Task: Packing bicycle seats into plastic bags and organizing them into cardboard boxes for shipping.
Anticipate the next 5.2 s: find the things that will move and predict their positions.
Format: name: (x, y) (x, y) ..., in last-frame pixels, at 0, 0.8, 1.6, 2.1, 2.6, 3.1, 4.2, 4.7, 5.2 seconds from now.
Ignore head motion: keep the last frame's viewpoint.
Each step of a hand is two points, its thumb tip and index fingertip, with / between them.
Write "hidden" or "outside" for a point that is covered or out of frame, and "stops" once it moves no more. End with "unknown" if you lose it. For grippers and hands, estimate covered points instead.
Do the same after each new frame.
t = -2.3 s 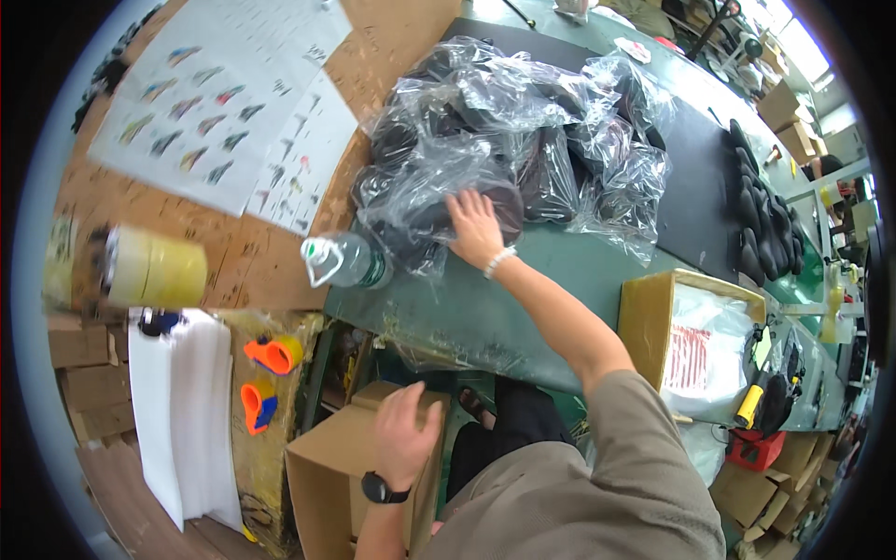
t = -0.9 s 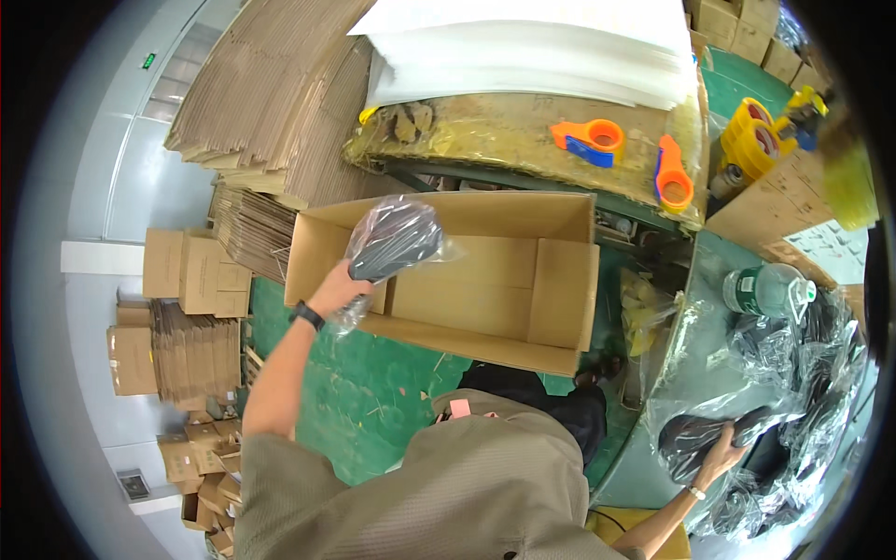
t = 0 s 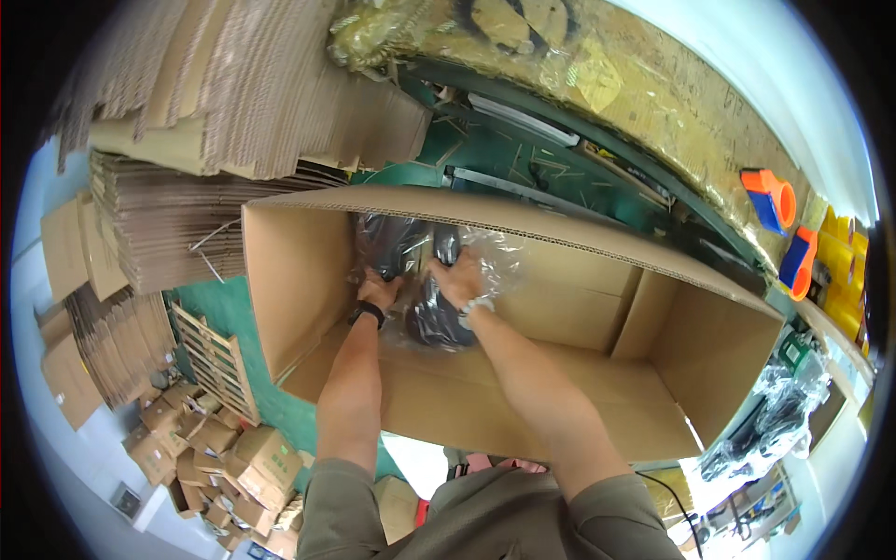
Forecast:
black bicycle seat in plastic bag: (442, 301) (449, 275) stops
black bicycle seat in plastic bag: (792, 411) (792, 411) (756, 391) (729, 416) (765, 475) (497, 248) stops
black bicycle seat in plastic bag: (719, 474) (719, 474) (706, 441) (699, 422) (700, 421) (723, 449) (530, 284) hidden hidden
left hand: (402, 278)/(368, 267) (712, 362)/(715, 346) (741, 395)/(761, 378) (722, 413)/(734, 395) (742, 479)/(768, 441) (497, 304)/(502, 299) (527, 287)/(521, 252) (746, 428)/(762, 415) (778, 365)/(793, 363)
right hand: (430, 261)/(459, 254) (752, 406)/(751, 405) (718, 446)/(702, 456) (704, 457)/(695, 443) (717, 416)/(713, 419) (719, 463)/(735, 423) (738, 419)/(746, 412) (768, 443)/(777, 454) (762, 439)/(768, 441)

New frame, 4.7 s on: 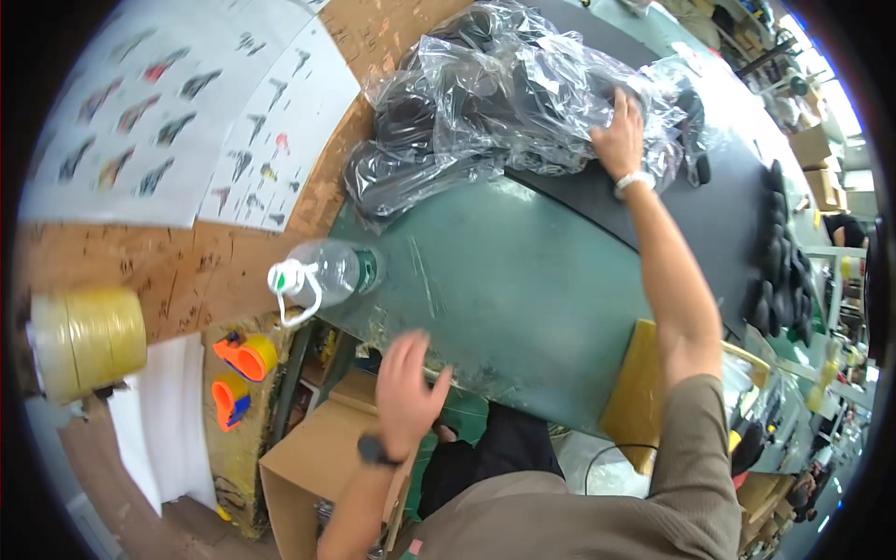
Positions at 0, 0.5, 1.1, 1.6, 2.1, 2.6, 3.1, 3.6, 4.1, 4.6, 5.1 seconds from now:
black bicycle seat in plastic bag: (410, 176) (401, 175) (484, 315) (474, 392) (322, 554) (343, 494) (350, 467) (338, 493) stops
black bicycle seat in plastic bag: (619, 112) (613, 117) (644, 152) (584, 332) (625, 288) (372, 543) (380, 470) (384, 443) (366, 501) (367, 482) (367, 482)
black bicycle seat in plastic bag: (539, 101) (539, 101) (539, 101) (539, 101) hidden hidden hidden hidden (540, 199) (341, 462) (363, 439)
left hand: (445, 372)/(425, 337) (431, 194)/(422, 156) (512, 329)/(508, 296) (489, 393)/(464, 375) (356, 554)/(317, 531) (373, 481)/(357, 470) (388, 469)/(382, 456) (392, 438)/(375, 436) (358, 473)/(344, 467) (371, 512)/(336, 502) (379, 454)/(380, 442)
right hand: (600, 123)/(620, 88) (610, 118)/(613, 95) (627, 190)/(648, 170) (610, 329)/(615, 318) (635, 265)/(643, 258) outside/(295, 548) (339, 462)/(342, 448) (330, 514)/(323, 498) (541, 257)/(571, 227) (398, 501)/(385, 472) (392, 509)/(379, 495)

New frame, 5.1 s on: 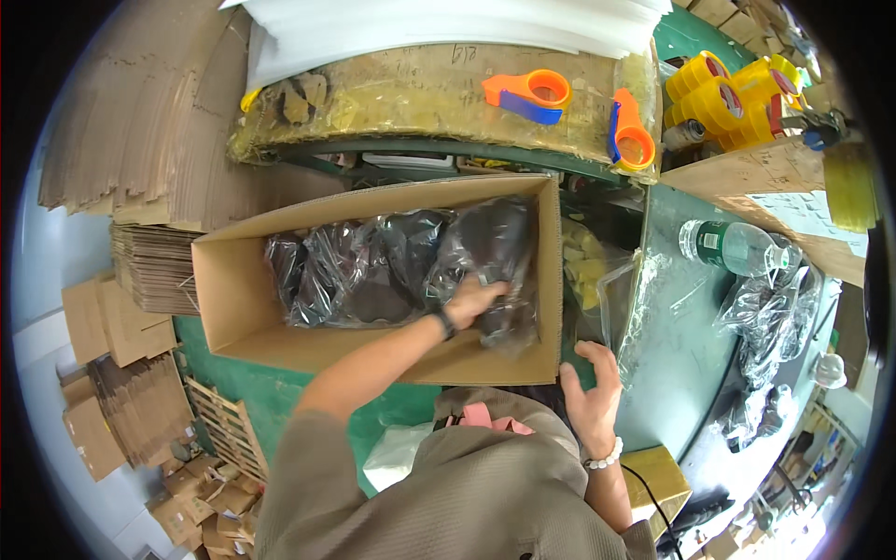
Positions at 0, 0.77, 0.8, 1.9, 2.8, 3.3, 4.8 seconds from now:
white foam sheet: outside outside outside (388, 268) stops
black bicycle seat in plastic bag: hidden hidden hidden hidden (789, 339) (767, 323) (254, 268)
black bicycle seat in plastic bag: hidden hidden hidden hidden (750, 413) (732, 407) (548, 370)
left hand: (507, 288)/(500, 277) (493, 54)/(491, 36) outside (420, 302)/(434, 278) (742, 351)/(767, 343) (754, 322)/(759, 326) (278, 272)/(268, 252)
right hand: (567, 369)/(581, 348) (567, 372)/(579, 360) (564, 372)/(575, 360) (592, 346)/(602, 336) (752, 398)/(749, 421) (727, 398)/(724, 409) (596, 386)/(645, 359)

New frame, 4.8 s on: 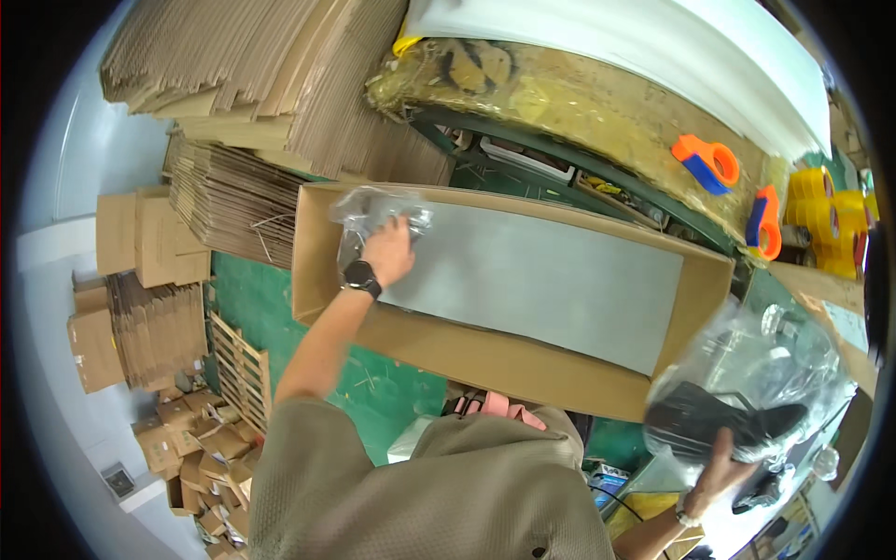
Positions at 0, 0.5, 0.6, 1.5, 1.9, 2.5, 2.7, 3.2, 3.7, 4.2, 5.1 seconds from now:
black bicycle seat in plastic bag: (378, 234) (398, 251) (402, 248) (380, 242) stops
black bicycle seat in plastic bag: (725, 416) (510, 294) (502, 297) (432, 283) (407, 271) (413, 269) (415, 268) stops
black bicycle seat in plastic bag: (781, 375) (781, 375) (781, 375) (781, 375) (781, 375) (772, 371) (742, 371) (740, 415) (725, 387) (483, 262) (476, 249)
black bicycle seat in plastic bag: (769, 430) (769, 430) (769, 430) (769, 430) (769, 430) (769, 430) (769, 430) (756, 434) (720, 443) (711, 454) (528, 285)
left hand: (405, 246)/(398, 221) (425, 302)/(434, 295) (404, 300)/(412, 293) (452, 251)/(425, 242) (425, 240)/(401, 214) (732, 397)/(744, 369) (720, 387)/(731, 350) (715, 423)/(727, 397) (678, 441)/(716, 399) (471, 317)/(478, 308) (518, 297)/(516, 271)
right hand: (721, 431)/(749, 417) (495, 287)/(523, 262) (487, 277)/(515, 263) (484, 290)/(501, 269) (688, 403)/(703, 395) (744, 384)/(751, 395) (748, 408)/(750, 407) (747, 450)/(751, 455) (702, 453)/(707, 456) (693, 435)/(691, 425) (529, 317)/(537, 296)

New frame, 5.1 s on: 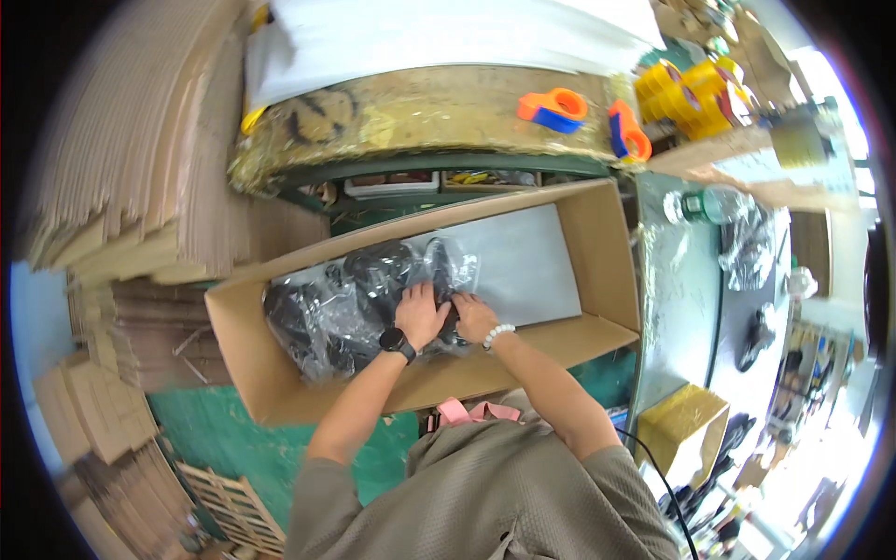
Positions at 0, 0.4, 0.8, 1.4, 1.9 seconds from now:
black bicycle seat in plastic bag: (445, 291) (426, 303) (557, 307) stops
black bicycle seat in plastic bag: (746, 226) (746, 226) (746, 226) (723, 252) (693, 290)
black bicycle seat in plastic bag: (760, 264) (760, 264) (760, 264) (760, 264) (740, 258)
left hand: (442, 306)/(429, 285) (426, 279)/(396, 270) (478, 240)/(461, 229) (689, 263)/(677, 239) (664, 314)/(653, 286)
right hand: (460, 319)/(458, 298) (590, 299)/(597, 280) (705, 275)/(714, 283) (691, 272)/(692, 269) (736, 258)/(739, 266)

